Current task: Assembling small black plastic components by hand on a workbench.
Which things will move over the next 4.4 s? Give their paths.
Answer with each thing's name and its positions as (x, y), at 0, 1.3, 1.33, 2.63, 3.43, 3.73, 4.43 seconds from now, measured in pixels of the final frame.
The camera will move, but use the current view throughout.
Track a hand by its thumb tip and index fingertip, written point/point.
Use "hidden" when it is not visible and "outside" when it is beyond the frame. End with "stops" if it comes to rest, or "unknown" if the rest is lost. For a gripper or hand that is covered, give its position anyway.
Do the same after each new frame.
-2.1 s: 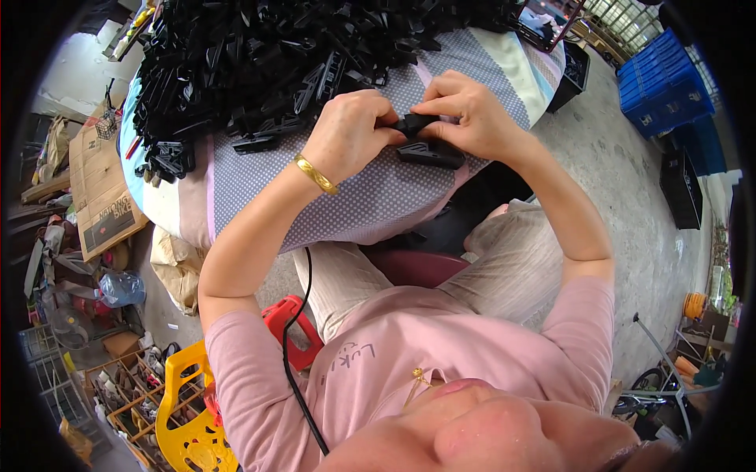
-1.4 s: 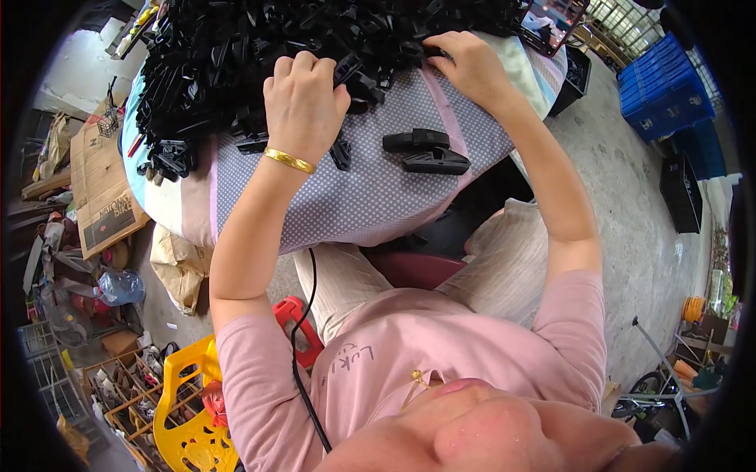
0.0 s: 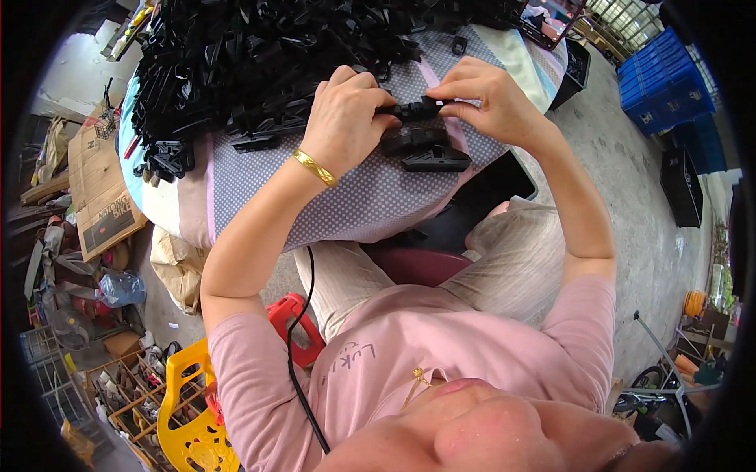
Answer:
black plastic clip: (413, 140) (426, 134) (427, 134) (430, 136) (435, 108) (426, 106) (427, 109)
left hand: (389, 120)/(387, 106) (407, 145)/(404, 131) (406, 145)/(404, 132) (401, 137)/(407, 124) (418, 122)/(418, 99) (407, 109)/(410, 103) (412, 109)/(418, 102)
right hand: (446, 110)/(430, 93) (441, 147)/(432, 124) (441, 147)/(432, 124) (439, 153)/(437, 130) (441, 129)/(434, 98) (426, 126)/(420, 96) (431, 131)/(420, 95)

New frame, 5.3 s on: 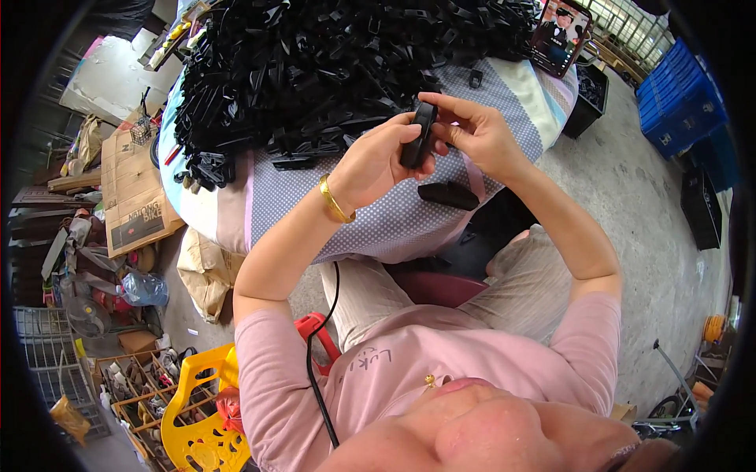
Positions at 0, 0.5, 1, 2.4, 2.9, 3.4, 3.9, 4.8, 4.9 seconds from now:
black plastic clip: (418, 135) (418, 134) (423, 122) (409, 121) (409, 135) (422, 176) hidden hidden hidden
black plastic clip: (390, 129) (390, 129) (390, 129) (390, 129) (390, 129) (390, 129) (393, 131) (421, 160) (421, 160)
small black plastic cap: (476, 78) (476, 78) (476, 78) (476, 78) (476, 78) (476, 78) (476, 78) (461, 119) (460, 122)
left hand: (415, 124)/(435, 126) (424, 121)/(435, 133) (432, 132)/(436, 125) (420, 121)/(425, 113) (414, 120)/(429, 130) (424, 188)/(427, 162) (401, 154)/(401, 131) (407, 147)/(419, 130) (398, 142)/(431, 140)
right hand: (438, 131)/(419, 97) (437, 133)/(418, 98) (408, 155)/(409, 105) (426, 139)/(417, 105) (459, 122)/(450, 101) (451, 157)/(430, 120) (486, 195)/(462, 179) (462, 130)/(452, 102) (461, 131)/(442, 105)

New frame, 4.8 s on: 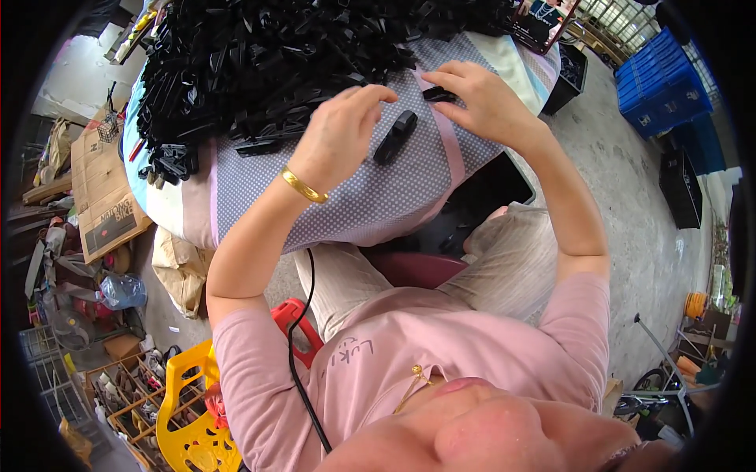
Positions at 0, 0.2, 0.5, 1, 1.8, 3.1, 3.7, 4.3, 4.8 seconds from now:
black plastic clip: (396, 137) (396, 137) (405, 134) (403, 134) (401, 136) (433, 174) hidden hidden hidden
small black plastic cap: (438, 94) (437, 98) (442, 108) (434, 124) hidden hidden hidden hidden hidden
black plastic clip: hidden hidden hidden hidden (327, 136) (418, 150) (421, 141) (413, 146) (425, 164)
small black plastic cap: hidden hidden hidden hidden hidden (431, 132) (447, 109) (439, 144) hidden
left hand: (379, 125)/(392, 107) (369, 120)/(405, 117) (396, 149)/(389, 129) (383, 146)/(377, 133) (311, 169)/(268, 105) (400, 166)/(412, 137) (405, 160)/(411, 134) (406, 161)/(398, 148) (394, 138)/(387, 116)
right hand: (438, 106)/(427, 77) (438, 107)/(417, 80) (447, 114)/(434, 93) (440, 136)/(425, 116) (421, 148)/(401, 112) (447, 142)/(437, 124) (458, 121)/(449, 99) (452, 146)/(444, 128) (464, 47)/(452, 28)

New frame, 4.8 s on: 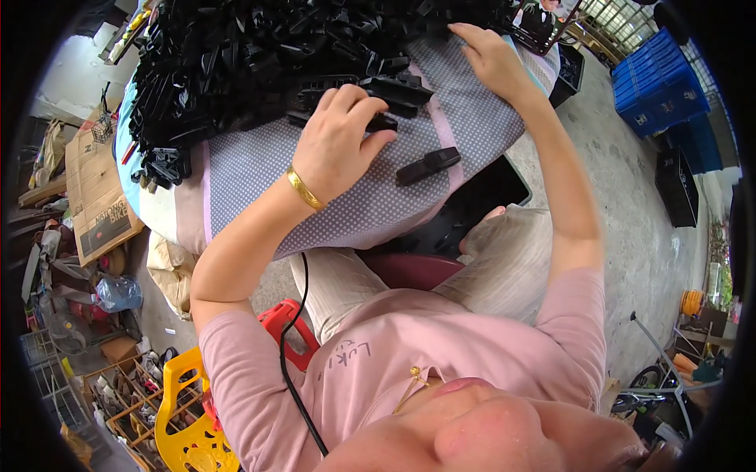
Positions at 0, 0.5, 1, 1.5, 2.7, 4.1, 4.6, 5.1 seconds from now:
black plastic clip: (376, 120) (390, 131) (398, 141) (401, 143) (412, 167) stops
black plastic clip: hidden hidden hidden hidden (392, 139) (412, 145) stops
black plastic clip: hidden hidden hidden hidden (400, 105) (400, 105) (405, 119) (386, 119)
small black plastic cap: hidden (444, 45) (430, 132) hidden hidden hidden hidden hidden
left hand: (391, 141)/(383, 118) (384, 144)/(379, 121) (384, 152)/(374, 136) (396, 157)/(384, 142) (382, 144)/(382, 124) (392, 152)/(389, 138) (382, 132)/(383, 126) (385, 140)/(385, 113)
right hand: (462, 46)/(450, 28) (441, 55)/(441, 34) (434, 145)/(428, 125) (417, 148)/(408, 129) (442, 101)/(443, 85) (426, 132)/(418, 118) (421, 64)/(417, 42) (436, 85)/(430, 65)

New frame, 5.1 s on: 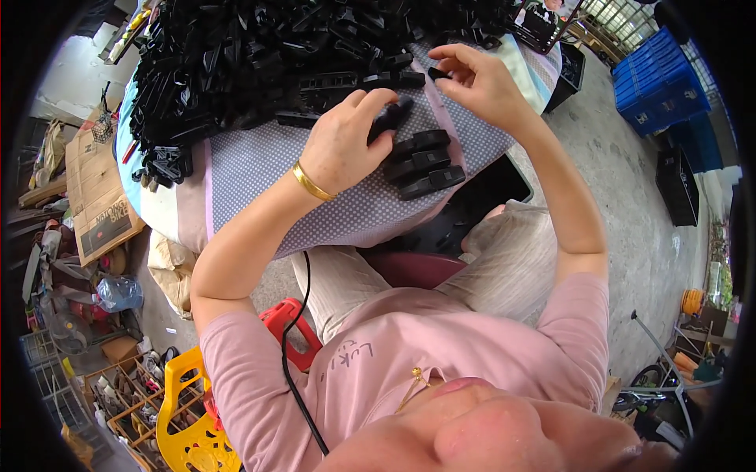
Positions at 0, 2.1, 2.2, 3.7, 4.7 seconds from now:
black plastic clip: (391, 117) (412, 132) stops
black plastic clip: (395, 80) (402, 88) (401, 88) (406, 105) (409, 146)
left hand: (390, 138)/(390, 110) (381, 98)/(382, 78) (381, 99)/(382, 81) (388, 114)/(386, 103) (340, 71)/(340, 62)
right hand: (441, 83)/(434, 63) (443, 48)/(437, 30) (444, 49)/(438, 31) (427, 110)/(418, 90) (414, 107)/(409, 85)

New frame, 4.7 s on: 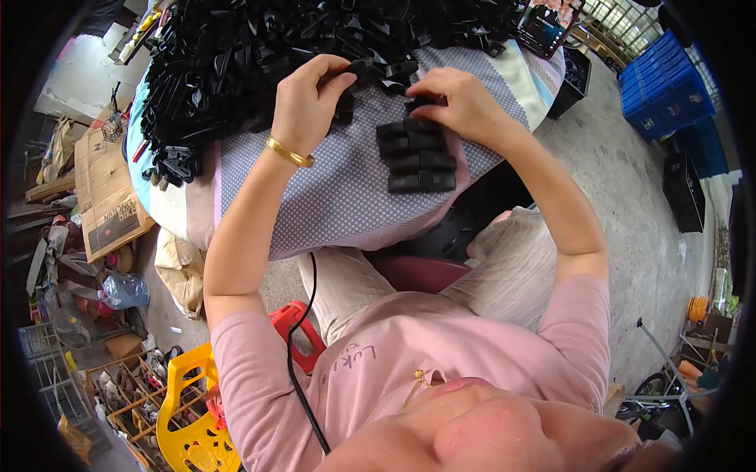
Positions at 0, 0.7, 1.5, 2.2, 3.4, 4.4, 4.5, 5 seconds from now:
black plastic clip: (344, 100) (386, 111) (405, 126) (411, 125) (417, 135) (428, 158) stops
black plastic clip: hidden hidden hidden hidden (314, 123) (386, 125) (394, 125) (398, 129)
small black plastic cap: (419, 104) (429, 103) (426, 119) (441, 116) hidden hidden hidden hidden
left hand: (345, 76)/(346, 68) (371, 125)/(374, 107) (391, 131)/(387, 119) (395, 131)/(390, 122) (306, 131)/(307, 108) (381, 139)/(371, 126) (389, 147)/(381, 134) (384, 143)/(375, 128)
right hand: (418, 111)/(413, 90) (432, 108)/(430, 94) (431, 129)/(424, 110) (449, 128)/(439, 108) (408, 81)/(402, 60) (435, 156)/(419, 140) (438, 142)/(421, 125) (431, 126)/(418, 109)

